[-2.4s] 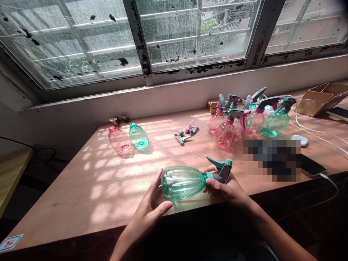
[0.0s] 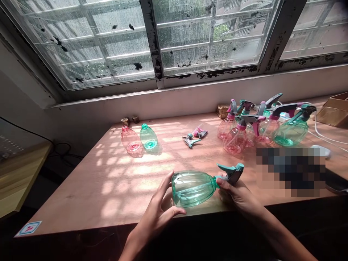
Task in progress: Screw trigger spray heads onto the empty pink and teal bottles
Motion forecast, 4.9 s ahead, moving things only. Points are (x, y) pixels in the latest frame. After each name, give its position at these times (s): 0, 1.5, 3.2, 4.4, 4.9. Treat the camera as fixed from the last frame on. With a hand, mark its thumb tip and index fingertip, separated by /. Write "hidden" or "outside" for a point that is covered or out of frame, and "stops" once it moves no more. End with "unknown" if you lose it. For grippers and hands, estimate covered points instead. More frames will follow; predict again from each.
teal spray bottle with trigger head: (201, 187) (211, 134) (213, 132) stops
clear teal bottle: (148, 138) (148, 138) (160, 178) (173, 181) (171, 184)
gray and teal trigger spray head: (190, 140) (190, 140) (232, 175) (228, 181) (221, 184)
left hand: (185, 210)/(174, 172) (187, 208)/(186, 181) (169, 185)/(149, 164) (172, 191)/(169, 171) (175, 197)/(155, 165)
right hand: (216, 177)/(227, 188) (209, 120)/(215, 112) (228, 175)/(223, 176) (223, 179)/(218, 175) (216, 186)/(210, 174)

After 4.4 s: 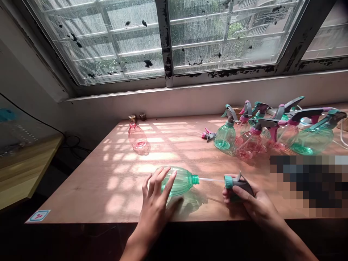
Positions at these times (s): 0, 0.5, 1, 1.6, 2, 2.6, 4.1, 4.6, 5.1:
clear teal bottle: (178, 182) (177, 185) (189, 187) (190, 191) (191, 193) (191, 193) (193, 193) (193, 194) (196, 188)
gray and teal trigger spray head: (239, 188) (231, 190) (229, 190) (230, 192) (231, 195) (230, 198) (230, 194) (230, 195) (233, 193)
left hand: (178, 193)/(176, 172) (180, 199)/(162, 165) (175, 189)/(177, 170) (184, 209)/(169, 169) (180, 202)/(174, 171) (182, 214)/(174, 172) unknown
right hand: (234, 185)/(227, 180) (226, 192)/(218, 179) (215, 194)/(214, 180) (215, 195)/(215, 187) (215, 197)/(218, 193) (214, 199)/(215, 193) (217, 193)/(217, 192) (216, 192)/(215, 191) (221, 189)/(218, 188)

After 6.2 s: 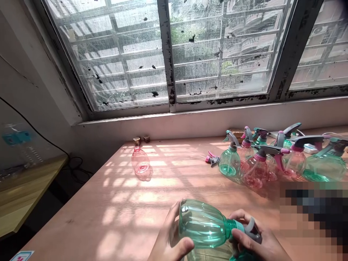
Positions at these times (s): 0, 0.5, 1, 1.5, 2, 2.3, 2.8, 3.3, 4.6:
left hand: (189, 244)/(187, 199) (194, 260)/(181, 200) (189, 245)/(182, 200) (195, 255)/(182, 200) (194, 253)/(181, 199) (196, 256)/(181, 199) (191, 250)/(181, 201) (196, 251)/(182, 200) (203, 251)/(185, 196)

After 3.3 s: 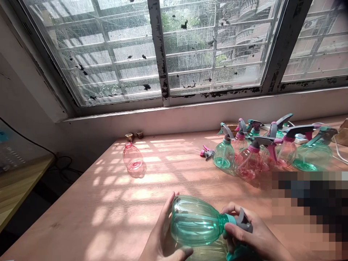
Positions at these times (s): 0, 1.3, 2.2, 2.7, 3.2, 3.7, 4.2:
left hand: (189, 249)/(174, 196) (196, 247)/(178, 192) (191, 230)/(177, 190) (193, 239)/(177, 192) (191, 235)/(178, 193) (196, 245)/(179, 194) (196, 246)/(180, 194)
right hand: (225, 225)/(222, 218) (227, 225)/(227, 218) (227, 224)/(227, 216) stops

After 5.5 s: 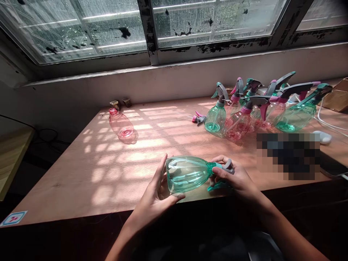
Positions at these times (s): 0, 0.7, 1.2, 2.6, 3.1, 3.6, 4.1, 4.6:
left hand: (182, 193)/(166, 154) (183, 194)/(169, 157) (179, 193)/(170, 158) (180, 190)/(167, 156) (180, 190)/(166, 155) stops

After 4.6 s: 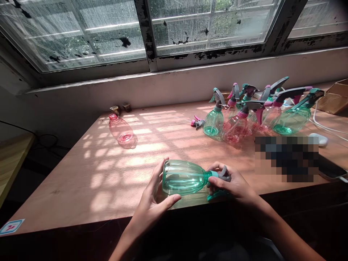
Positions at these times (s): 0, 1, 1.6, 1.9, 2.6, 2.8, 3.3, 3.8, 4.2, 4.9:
left hand: (178, 193)/(166, 160) (177, 193)/(165, 160) (180, 192)/(165, 157) (179, 192)/(164, 157) (181, 191)/(164, 157) (179, 194)/(162, 158) (180, 195)/(164, 158) (182, 202)/(165, 160) (182, 198)/(167, 161) (179, 197)/(164, 160)

